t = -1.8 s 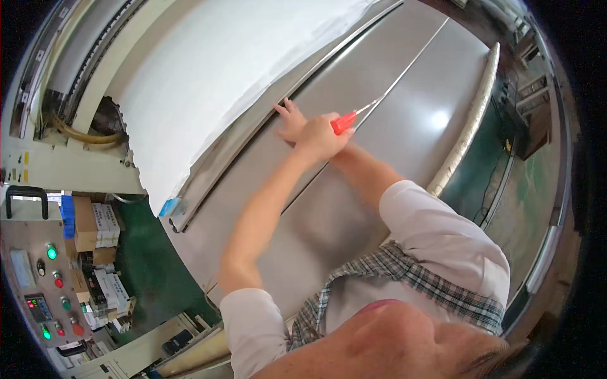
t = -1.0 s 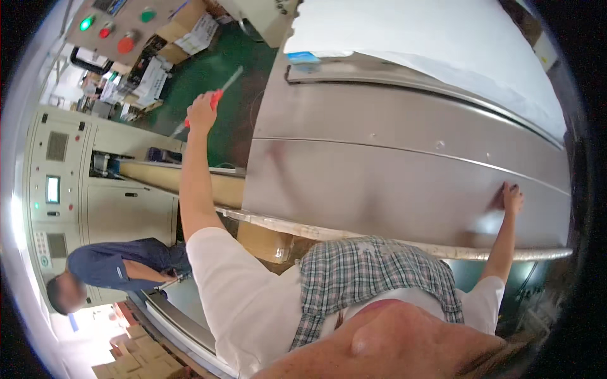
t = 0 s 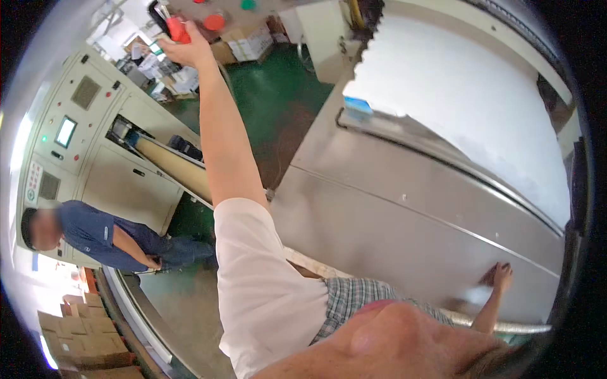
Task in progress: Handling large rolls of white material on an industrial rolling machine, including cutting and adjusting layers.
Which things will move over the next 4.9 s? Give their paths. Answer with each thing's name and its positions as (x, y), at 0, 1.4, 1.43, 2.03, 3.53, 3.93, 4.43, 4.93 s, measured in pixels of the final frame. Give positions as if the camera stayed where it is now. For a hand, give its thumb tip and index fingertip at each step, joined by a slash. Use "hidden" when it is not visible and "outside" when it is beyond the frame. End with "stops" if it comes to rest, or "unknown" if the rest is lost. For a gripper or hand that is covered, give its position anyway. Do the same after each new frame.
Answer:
left hand: (193, 25)/(166, 38) (400, 114)/(397, 117) (399, 114)/(396, 117) (398, 120)/(396, 121) (361, 95)/(359, 97) (364, 101)/(359, 107) (344, 105)/(343, 108) (353, 103)/(346, 105)
right hand: (499, 265)/(510, 265) (499, 273)/(510, 272) (499, 273)/(510, 271) (460, 149)/(455, 142) (458, 148)/(451, 144) (457, 150)/(450, 146) (457, 151)/(451, 147) (455, 160)/(452, 156)

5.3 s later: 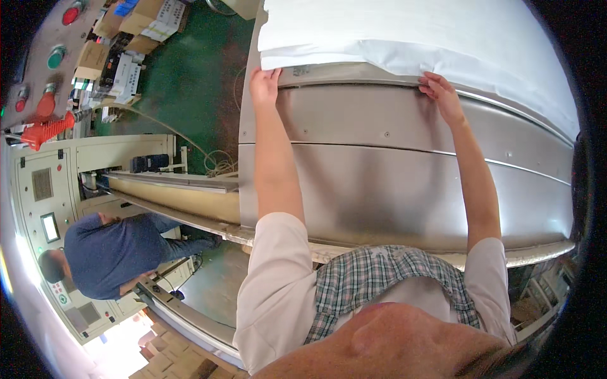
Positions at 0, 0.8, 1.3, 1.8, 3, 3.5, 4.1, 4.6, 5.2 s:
long stack of white tissue: hidden hidden (406, 48) (412, 51) (449, 58) (482, 77) (485, 83) (435, 196) (434, 195)
left hand: (267, 66)/(267, 62) (269, 54)/(267, 56) (253, 35)/(255, 37) (260, 31)/(267, 34) (333, 65)/(323, 30) (295, 68)/(293, 44) (263, 58)/(251, 31) (287, 205)/(284, 181) (289, 164)/(291, 146)
right hand: (432, 82)/(426, 75) (458, 117)/(453, 109) (458, 116)/(454, 108) (457, 117)/(454, 109) (514, 91)/(502, 59) unknown

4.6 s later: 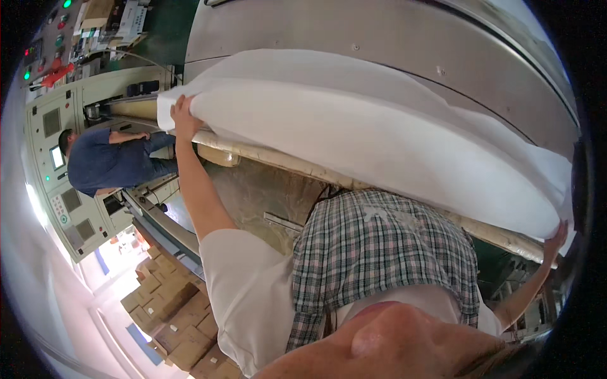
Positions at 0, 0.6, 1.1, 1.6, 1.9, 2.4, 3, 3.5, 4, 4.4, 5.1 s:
long stack of white tissue: (375, 128) (383, 120) (361, 91) (354, 96) (296, 88) (217, 95) (263, 79) (255, 85) (298, 78) (376, 105) (339, 116)
left hand: (201, 114)/(196, 95) (214, 83)/(222, 69) (195, 76)/(193, 70) (206, 115)/(197, 109) (194, 111)/(190, 105) (185, 85)/(185, 82) (185, 74)/(186, 65) (192, 73)/(194, 70) (215, 65)/(217, 58) (183, 91)/(180, 84) (264, 78)/(255, 72)
right hand: (555, 228)/(563, 218) (559, 219)/(558, 197) (555, 176)/(554, 169) (449, 47)/(439, 30) (224, 91)/(213, 79) (213, 63)/(218, 59) (207, 59)/(207, 51) (221, 63)/(213, 58) (304, 105)/(292, 86) (511, 159)/(513, 146) (561, 160)/(559, 155)

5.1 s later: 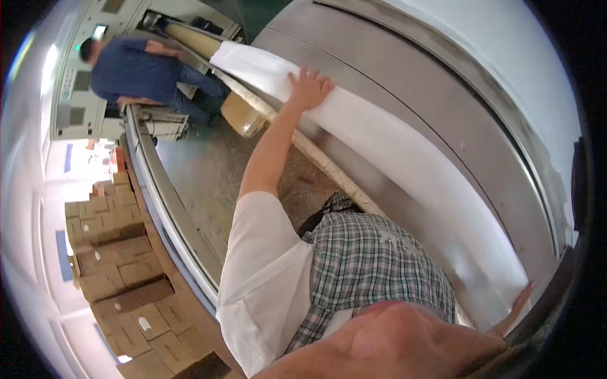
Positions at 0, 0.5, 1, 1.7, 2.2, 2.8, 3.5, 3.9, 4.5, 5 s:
long stack of white tissue: (384, 140) (334, 139) (262, 77) outside outside outside outside outside hidden hidden
left hand: (328, 85)/(323, 77) (355, 122)/(352, 108) (318, 101)/(320, 92) outside outside outside outside outside outside (380, 9)/outside
right hand: (532, 284)/(531, 280) (461, 256)/(467, 236) (385, 148)/(383, 145) (444, 91)/(445, 92) (466, 49)/(465, 48) (466, 63)/(464, 59) (449, 61)/(450, 61) (448, 85)/(449, 82) (443, 81)/(446, 79) (422, 30)/(420, 25)

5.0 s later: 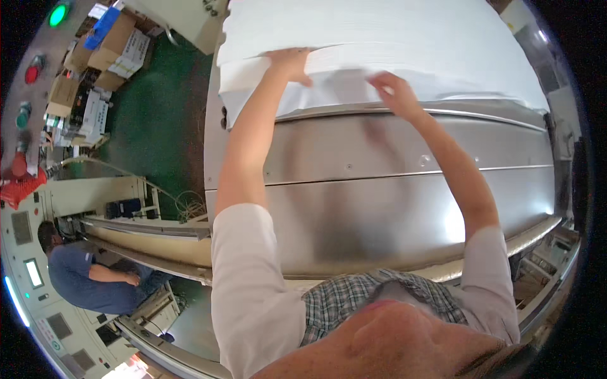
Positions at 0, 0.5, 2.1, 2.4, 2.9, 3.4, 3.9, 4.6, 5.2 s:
long stack of white tissue: (365, 74) (392, 76) (416, 108) (443, 183) (428, 232) (422, 188) (426, 172) (359, 196) (342, 198)
left hand: (310, 86)/(312, 52) (298, 93)/(291, 58) (238, 88)/(227, 62) (255, 183)/(250, 156) (247, 253)/(246, 232) (264, 171)/(271, 165) (382, 205)/(384, 195) (243, 235)/(232, 222) (211, 209)/(207, 205)
right hand: (380, 88)/(374, 82) (432, 64)/(429, 55) unknown

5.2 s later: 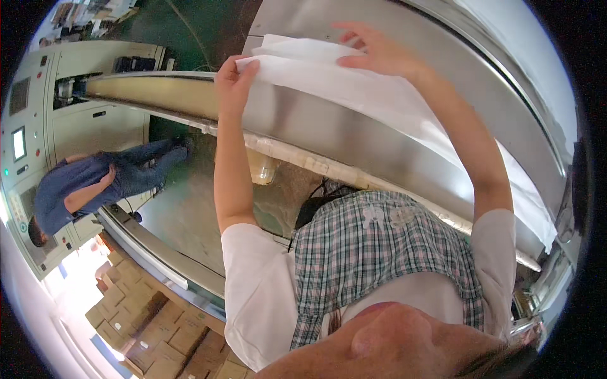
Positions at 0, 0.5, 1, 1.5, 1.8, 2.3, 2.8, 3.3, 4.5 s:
long stack of white tissue: (403, 104) (407, 100) (413, 105) (429, 144) (449, 147) (471, 156) (492, 172) (450, 188) (268, 104)
left hand: (256, 64)/(252, 59) (260, 49)/(259, 48) (272, 25)/(267, 21) (248, 70)/(244, 73) (266, 71)/(259, 66) (316, 77)/(298, 67) (378, 98)/(363, 79) (446, 154)/(447, 132) (397, 135)/(393, 126)
right hand: (343, 54)/(339, 32) (308, 21)/(309, 18) (304, 86)/(295, 78) (467, 175)/(464, 155) (507, 181)/(507, 167) (538, 204)/(544, 191) (552, 211)/(554, 208) (516, 225)/(518, 205) (493, 160)/(493, 157)

